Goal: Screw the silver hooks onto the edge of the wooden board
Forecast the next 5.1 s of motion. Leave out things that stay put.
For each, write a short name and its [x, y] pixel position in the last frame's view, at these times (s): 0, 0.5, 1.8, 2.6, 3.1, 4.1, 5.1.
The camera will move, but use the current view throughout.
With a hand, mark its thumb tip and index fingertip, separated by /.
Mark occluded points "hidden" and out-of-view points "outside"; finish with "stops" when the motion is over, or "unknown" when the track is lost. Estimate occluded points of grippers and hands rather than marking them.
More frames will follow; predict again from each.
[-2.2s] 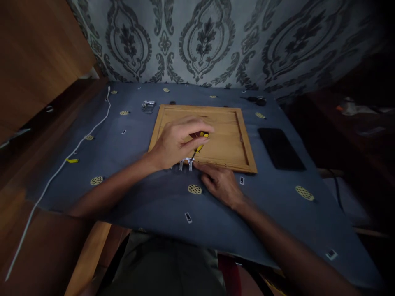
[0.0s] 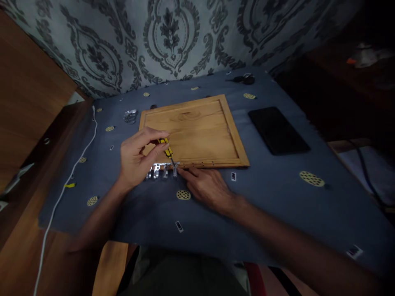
left hand: [168, 144]/[170, 136] [170, 146]/[174, 136] [169, 149]/[170, 137] [167, 146]/[169, 133] [168, 148]/[166, 137] [173, 151]/[178, 141] [165, 146]/[166, 133]

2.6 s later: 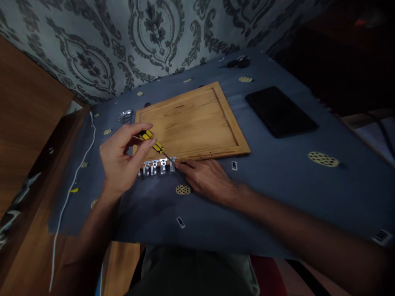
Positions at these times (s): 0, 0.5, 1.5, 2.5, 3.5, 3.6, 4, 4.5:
yellow-handled screwdriver: [158, 147] [158, 148] [164, 149] [157, 146] [159, 149] [150, 144] [126, 138] [110, 138]
left hand: [155, 140]/[154, 125] [158, 142]/[153, 130] [162, 144]/[165, 132] [154, 139]/[152, 126] [154, 141]/[153, 131] [143, 136]/[138, 124] [114, 129]/[107, 119] [96, 136]/[93, 137]

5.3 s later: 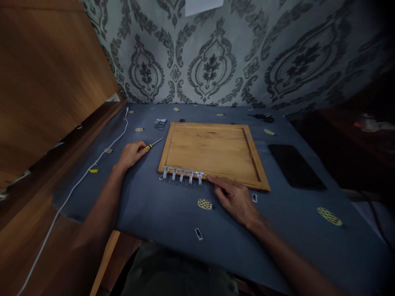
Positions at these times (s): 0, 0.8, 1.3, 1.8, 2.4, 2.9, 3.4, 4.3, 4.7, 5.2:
silver hook: hidden hidden [156, 132] [155, 134] [158, 136] [208, 199] [216, 215] [217, 185] [213, 178] [211, 178]
left hand: [150, 151]/[148, 147] [157, 130]/[154, 125] [157, 132]/[155, 127] [157, 134]/[155, 129] [159, 138]/[159, 132] [192, 203]/[195, 202] [199, 220]/[203, 219] unknown
right hand: [218, 186]/[206, 180] [219, 187]/[205, 179] [219, 186]/[205, 179] [219, 186]/[206, 178] [217, 187]/[204, 180] [211, 204]/[204, 212] [224, 220]/[219, 218] [214, 189]/[212, 196] [209, 185]/[208, 190] [209, 183]/[209, 190]

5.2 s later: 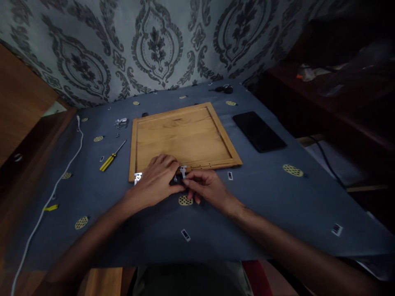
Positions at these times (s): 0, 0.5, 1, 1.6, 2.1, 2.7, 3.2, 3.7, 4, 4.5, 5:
left hand: [183, 186]/[181, 170] [186, 183]/[182, 172] [186, 184]/[183, 170] [187, 184]/[183, 170] [186, 184]/[184, 168] [187, 181]/[184, 168] [189, 183]/[184, 169] [189, 184]/[183, 170] [189, 184]/[183, 170] [177, 173]/[172, 162] [187, 186]/[180, 170]
right hand: [180, 181]/[184, 185] [180, 180]/[184, 187] [191, 180]/[186, 181] [199, 180]/[185, 173] stops

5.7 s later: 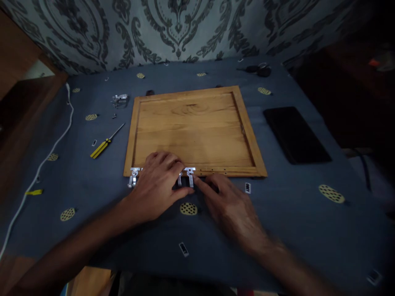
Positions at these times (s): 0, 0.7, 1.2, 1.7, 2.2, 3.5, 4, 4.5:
left hand: [191, 189]/[186, 170] [190, 186]/[188, 171] [193, 186]/[188, 170] [193, 187]/[188, 170] [193, 187]/[189, 170] [191, 187]/[188, 170] [191, 188]/[187, 171] [117, 143]/[121, 143]

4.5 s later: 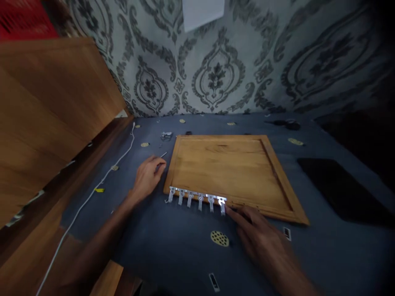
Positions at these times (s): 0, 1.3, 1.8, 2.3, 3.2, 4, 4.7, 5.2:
yellow-handled screwdriver: [162, 156] [162, 156] [162, 156] [162, 156] [162, 156] [162, 156] [152, 163] [145, 145]
left hand: [165, 165]/[167, 166] [160, 145]/[157, 142] [210, 177]/[208, 176] [223, 197]/[224, 201] [222, 198]/[223, 205] [200, 174]/[204, 175] [152, 169]/[147, 167] [146, 145]/[140, 141]

